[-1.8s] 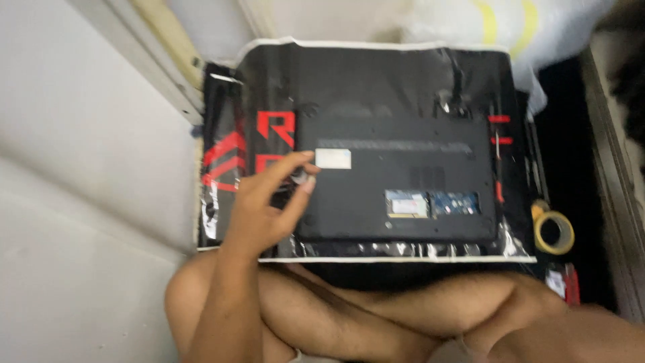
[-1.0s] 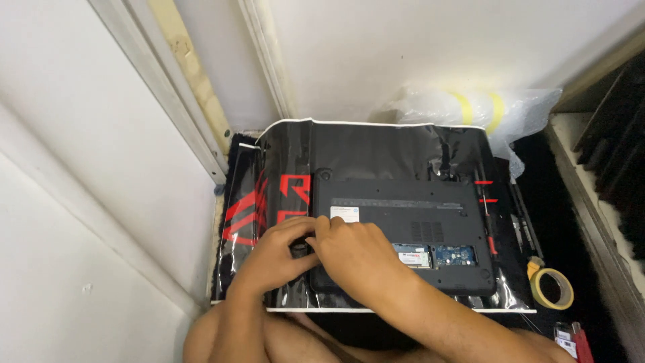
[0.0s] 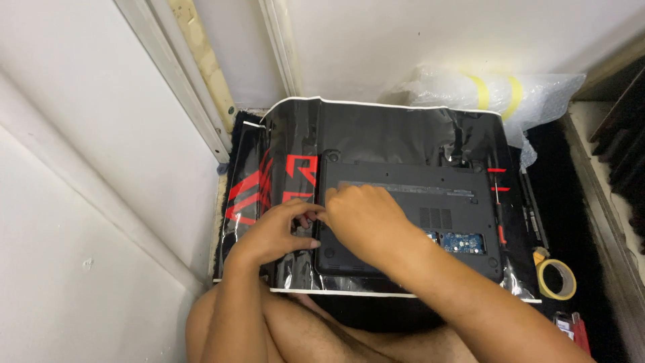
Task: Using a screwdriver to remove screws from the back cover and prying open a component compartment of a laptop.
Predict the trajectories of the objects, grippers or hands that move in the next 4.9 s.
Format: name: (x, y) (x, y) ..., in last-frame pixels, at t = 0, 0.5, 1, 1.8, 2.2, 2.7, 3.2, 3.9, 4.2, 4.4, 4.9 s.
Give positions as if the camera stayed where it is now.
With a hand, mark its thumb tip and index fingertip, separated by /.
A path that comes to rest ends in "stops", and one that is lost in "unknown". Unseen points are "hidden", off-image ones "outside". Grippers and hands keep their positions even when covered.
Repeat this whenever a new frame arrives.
black and white screwdriver: (319, 215) (319, 219) (321, 220) (337, 218) (364, 210) (398, 213) (429, 231) (388, 235) (351, 247) (347, 247) (332, 256)
left hand: (316, 247)/(322, 214) (310, 240)/(319, 215) (308, 236)/(317, 216) (309, 212)/(316, 218) (309, 203)/(317, 221) (255, 183)/(253, 194) (252, 195)/(243, 202) (311, 233)/(309, 229) (311, 254)/(314, 245) stops
right hand: (338, 209)/(343, 211) (336, 217)/(328, 212) (341, 222)/(330, 211) (347, 221)/(339, 209) (376, 220)/(372, 207) (408, 225)/(409, 214) (442, 246)/(442, 234) (387, 247)/(407, 211) (355, 254)/(362, 217) (349, 254)/(354, 219) (337, 266)/(324, 238)

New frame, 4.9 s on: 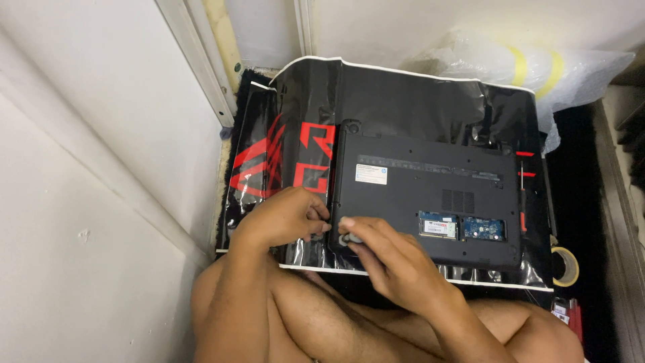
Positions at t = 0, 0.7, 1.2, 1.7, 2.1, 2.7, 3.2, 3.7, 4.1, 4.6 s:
black and white screwdriver: (351, 238) (321, 237) (328, 227) (331, 241) (333, 229) (330, 228) (329, 234) (328, 235) (324, 231) (336, 226)
left hand: (320, 232)/(325, 224) (327, 261)/(343, 249) (338, 259)/(325, 238) (346, 266)/(355, 253) (348, 260)/(339, 234) (340, 258)/(337, 238) (342, 265)/(345, 250) (344, 261)/(349, 246) (341, 264)/(350, 238) (347, 262)/(344, 233)
right hand: (355, 248)/(346, 218) (330, 252)/(331, 240) (339, 257)/(325, 237) (348, 254)/(341, 240) (337, 256)/(333, 241) (324, 256)/(326, 238) (338, 268)/(332, 246) (352, 260)/(336, 240) (341, 256)/(322, 244) (341, 256)/(332, 243)

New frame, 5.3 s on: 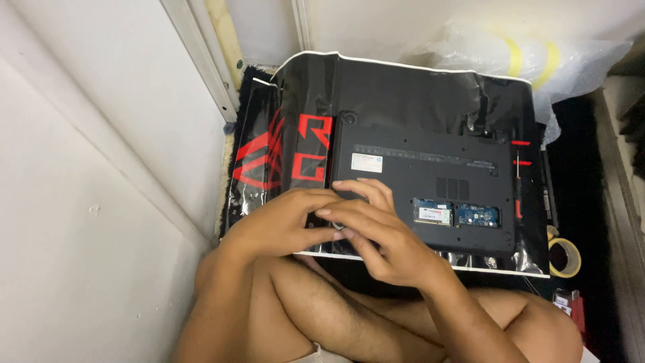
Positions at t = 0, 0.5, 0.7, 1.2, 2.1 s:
black and white screwdriver: (329, 221) (337, 221) (326, 222) (347, 221) (353, 220)
left hand: (337, 241)/(341, 226) (343, 238)/(345, 226) (351, 233)/(335, 221) (319, 247)/(323, 221) (326, 246)/(330, 226)
right hand: (346, 240)/(323, 219) (342, 230)/(325, 211) (327, 237)/(325, 215) (341, 234)/(341, 210) (353, 231)/(358, 203)

